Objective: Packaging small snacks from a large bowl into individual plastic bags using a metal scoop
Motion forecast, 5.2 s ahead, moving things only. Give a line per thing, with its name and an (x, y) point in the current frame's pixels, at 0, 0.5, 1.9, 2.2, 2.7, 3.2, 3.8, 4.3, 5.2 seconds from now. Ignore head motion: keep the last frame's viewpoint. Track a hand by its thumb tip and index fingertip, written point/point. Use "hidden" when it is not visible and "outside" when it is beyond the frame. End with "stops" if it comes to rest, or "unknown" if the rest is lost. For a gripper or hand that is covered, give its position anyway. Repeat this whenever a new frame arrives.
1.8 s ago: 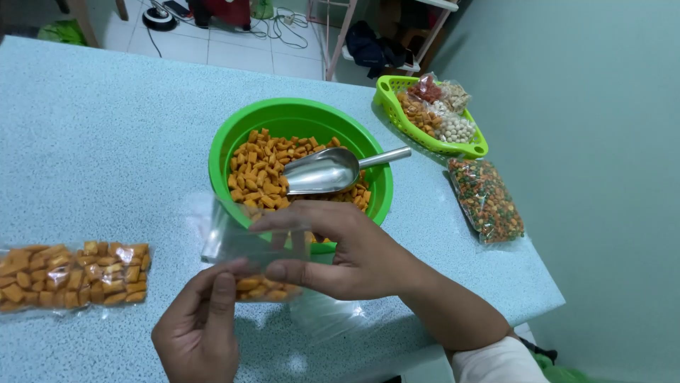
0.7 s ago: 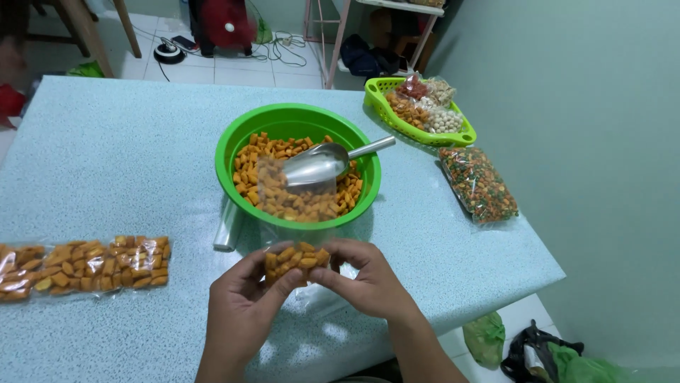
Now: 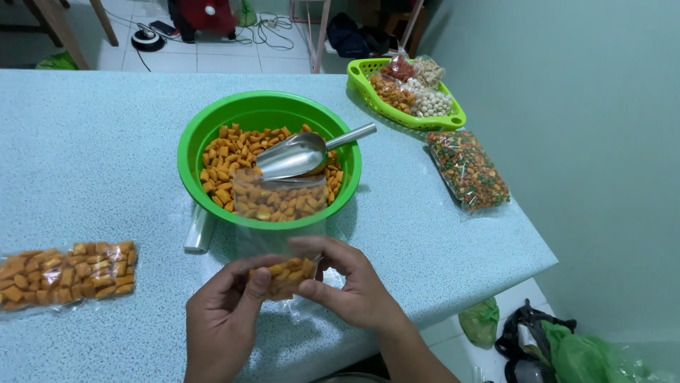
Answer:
small clear bag of orange snacks: (280, 264) (283, 281) (262, 248) (232, 276) (140, 296) outside outside outside outside
left hand: (267, 271)/(281, 260) (267, 286)/(273, 286) (255, 268)/(235, 239) (219, 295)/(205, 275) (124, 310)/(105, 292) outside outside (119, 248)/(115, 243) (266, 271)/(275, 270)
right hand: (299, 283)/(291, 243) (324, 249)/(305, 270) (269, 276)/(268, 249) (236, 300)/(237, 280) (169, 339)/(176, 276) (167, 363)/(158, 310) (161, 382)/(147, 362) outside/(142, 370) (312, 202)/(306, 194)

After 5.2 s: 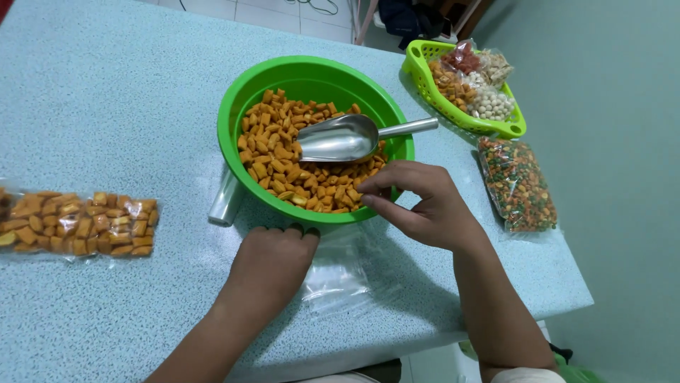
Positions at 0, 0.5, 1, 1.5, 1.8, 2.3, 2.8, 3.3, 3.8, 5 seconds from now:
empty clear plastic bag: hidden hidden hidden hidden hidden hidden hidden (331, 249) (320, 230) (321, 164)
left hand: (290, 256)/(300, 257) (294, 250)/(302, 248) (316, 259)/(312, 262) (313, 252)/(316, 252) (329, 236)/(334, 224) (325, 238)/(330, 232) (333, 256)/(313, 264) (297, 265)/(297, 256) (322, 247)/(292, 207) (243, 168)/(247, 134)
right hand: (365, 199)/(359, 190) (354, 233)/(332, 188) (356, 233)/(353, 218) (351, 227)/(349, 218) (350, 224)/(354, 215) (348, 230)/(348, 223) (354, 237)/(356, 229) (356, 239)/(356, 229) (338, 210)/(328, 209) (397, 156)/(400, 159)

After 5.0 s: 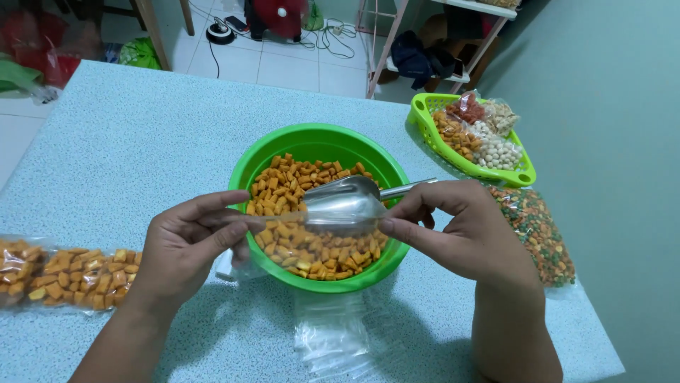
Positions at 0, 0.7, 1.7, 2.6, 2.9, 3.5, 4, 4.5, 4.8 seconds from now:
empty clear plastic bag: (313, 229) (310, 216) (325, 346) (313, 321) (317, 325) (318, 337) (311, 334) (314, 328) (312, 323)
left hand: (243, 230)/(249, 197) (236, 221)/(236, 180) (249, 380)/(308, 316) (302, 300)/(295, 301) (305, 330)/(300, 306) (319, 345)/(328, 346) (324, 346)/(318, 352) (321, 338)/(317, 342) (311, 333)/(312, 338)
right hand: (383, 226)/(387, 228) (374, 205)/(376, 200) (341, 320)/(319, 303) (327, 299)/(330, 291) (336, 310)/(352, 309) (333, 323)/(351, 324) (325, 314)/(305, 300) (334, 310)/(307, 280) (335, 308)/(315, 284)

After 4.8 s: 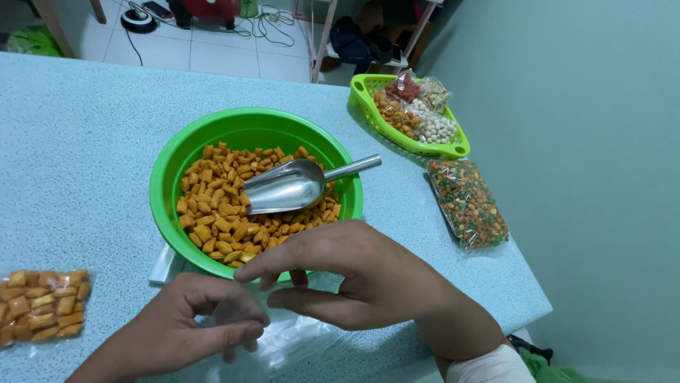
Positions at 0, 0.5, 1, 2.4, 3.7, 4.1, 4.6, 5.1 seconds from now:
left hand: (261, 328)/(263, 333) (261, 327)/(272, 325) (271, 322)/(264, 331) (271, 316)/(253, 329) (275, 319)/(286, 305) (267, 315)/(282, 310) (264, 323)/(262, 328) (268, 333)/(259, 332)
right hand: (276, 295)/(248, 272) (280, 326)/(239, 281) (271, 315)/(239, 283) (269, 297)/(237, 296) (271, 292)/(243, 279) (271, 296)/(237, 271) (277, 314)/(229, 268) (280, 299)/(232, 288)

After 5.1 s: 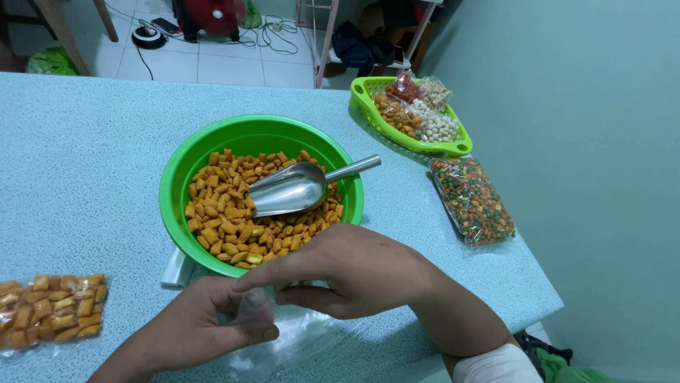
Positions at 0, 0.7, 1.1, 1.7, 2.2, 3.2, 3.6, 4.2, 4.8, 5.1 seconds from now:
empty clear plastic bag: (260, 317) (263, 313) (269, 313) (265, 318) (238, 318) (249, 315) (248, 321) (259, 324) (251, 329) (250, 334)
left hand: (276, 331)/(267, 330) (274, 329)/(275, 335) (277, 330)/(277, 339) (274, 337)/(274, 332) (291, 355)/(203, 275) (273, 313)/(206, 289) (285, 309)/(197, 290) (262, 325)/(211, 304) (277, 348)/(201, 319) (256, 333)/(203, 315)
right hand: (283, 295)/(237, 285) (281, 296)/(237, 277) (294, 275)/(249, 274) (289, 300)/(244, 285) (273, 311)/(235, 283) (301, 274)/(274, 243) (269, 326)/(279, 317) (284, 368)/(268, 327) (291, 379)/(253, 342) (292, 378)/(231, 329)

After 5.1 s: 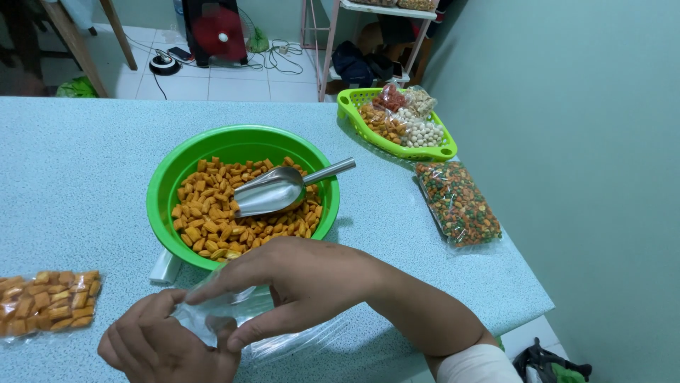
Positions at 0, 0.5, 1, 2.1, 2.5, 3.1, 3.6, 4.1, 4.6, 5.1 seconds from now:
empty clear plastic bag: (210, 311) (208, 309) (209, 303) (204, 289) (202, 290) (208, 289) (208, 289) (203, 292) (204, 292) (212, 291)
metal scoop: (276, 191) (276, 191) (270, 190) (245, 207) (282, 158) (274, 182) (271, 192) (271, 190) (292, 183) (265, 209)
left hand: (220, 313)/(175, 298) (228, 313)/(190, 288) (222, 317)/(181, 295) (217, 296)/(183, 277) (215, 297)/(180, 280) (218, 297)/(185, 277) (220, 298)/(184, 279) (213, 298)/(181, 283) (214, 299)/(180, 284) (218, 301)/(188, 285)
right hand: (238, 345)/(188, 301) (246, 347)/(201, 318) (284, 180)/(304, 159) (264, 206)/(270, 187) (303, 159)/(311, 140) (287, 173)/(301, 162) (286, 182)/(299, 177) (288, 179)/(296, 166) (315, 172)/(312, 158) (286, 197)/(279, 184)

